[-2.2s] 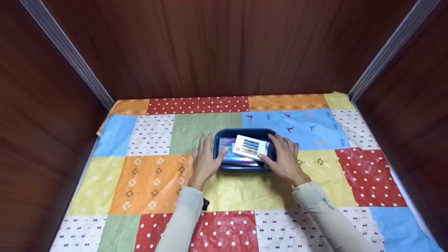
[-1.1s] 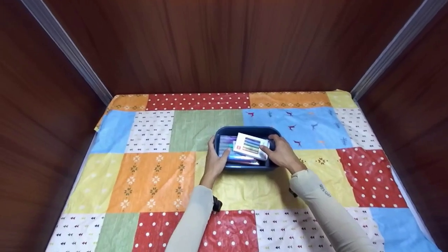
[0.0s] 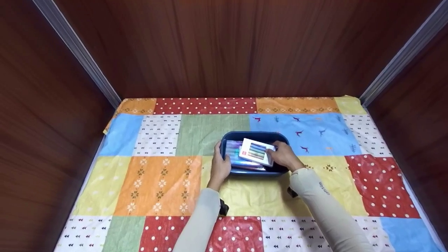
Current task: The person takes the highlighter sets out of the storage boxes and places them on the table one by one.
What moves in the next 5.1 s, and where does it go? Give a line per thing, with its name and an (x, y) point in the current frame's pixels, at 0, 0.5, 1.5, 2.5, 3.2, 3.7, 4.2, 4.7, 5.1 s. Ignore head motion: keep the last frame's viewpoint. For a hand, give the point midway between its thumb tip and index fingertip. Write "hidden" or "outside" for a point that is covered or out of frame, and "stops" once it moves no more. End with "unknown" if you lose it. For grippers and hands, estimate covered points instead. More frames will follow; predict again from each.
white cardboard box of highlighters: (257, 152) (255, 153) (262, 150) (279, 142) (287, 137) (296, 138) (302, 139) (305, 141) (305, 144)
right hand: (272, 144) (271, 149) (276, 150) (293, 146) (300, 143) (309, 145) (314, 146) (317, 147) (317, 150)

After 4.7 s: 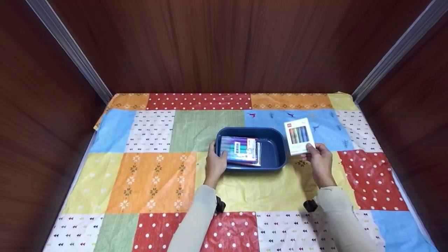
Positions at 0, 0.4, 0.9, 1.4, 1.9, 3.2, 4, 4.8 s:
white cardboard box of highlighters: (300, 137) (300, 140) (299, 145) (296, 148) (298, 151) stops
right hand: (311, 142) (311, 145) (310, 150) (306, 153) (306, 157) (311, 162) (309, 149) (287, 135)

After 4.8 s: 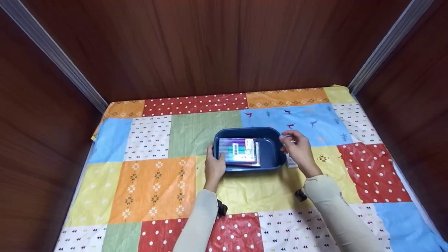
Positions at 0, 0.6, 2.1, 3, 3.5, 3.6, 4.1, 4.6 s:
right hand: (284, 134) (270, 134) (257, 135) (255, 140) (254, 141) (254, 142) (257, 142) (258, 148)

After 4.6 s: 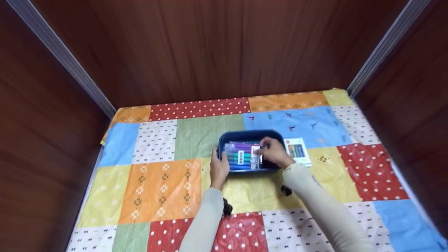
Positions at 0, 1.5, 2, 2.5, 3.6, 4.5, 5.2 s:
clear pack of blue, green and purple highlighters: (242, 157) (250, 155) (258, 148) (267, 141) (293, 131) (311, 132) (318, 137)
right hand: (260, 149) (266, 148) (276, 141) (284, 137) (311, 132) (328, 138) (335, 142)

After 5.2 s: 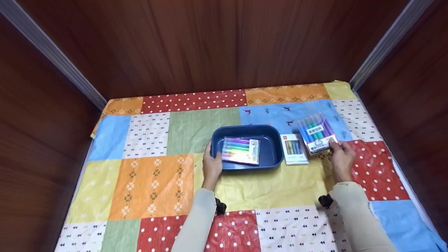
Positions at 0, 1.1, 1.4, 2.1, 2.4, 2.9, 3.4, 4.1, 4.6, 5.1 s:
clear pack of blue, green and purple highlighters: (316, 133) (319, 140) (320, 142) stops
right hand: (334, 139) (337, 147) (337, 149) (336, 151) (338, 152) (343, 151) (333, 139) (298, 129) (276, 127) (270, 130)

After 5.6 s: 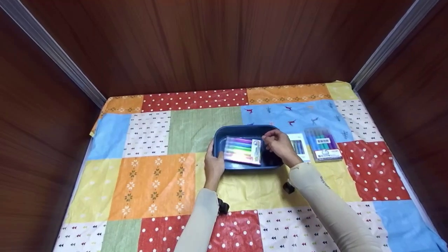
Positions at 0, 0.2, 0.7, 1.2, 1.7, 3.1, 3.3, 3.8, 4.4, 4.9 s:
clear pack of neon rainbow highlighters: (243, 150) (243, 150) (242, 150) (243, 151) (241, 153) (239, 152) (239, 152) (238, 151) (246, 145) (260, 133)
right hand: (267, 134) (265, 136) (261, 139) (259, 143) (258, 148) (255, 146) (257, 145) (254, 142) (264, 135) (280, 125)

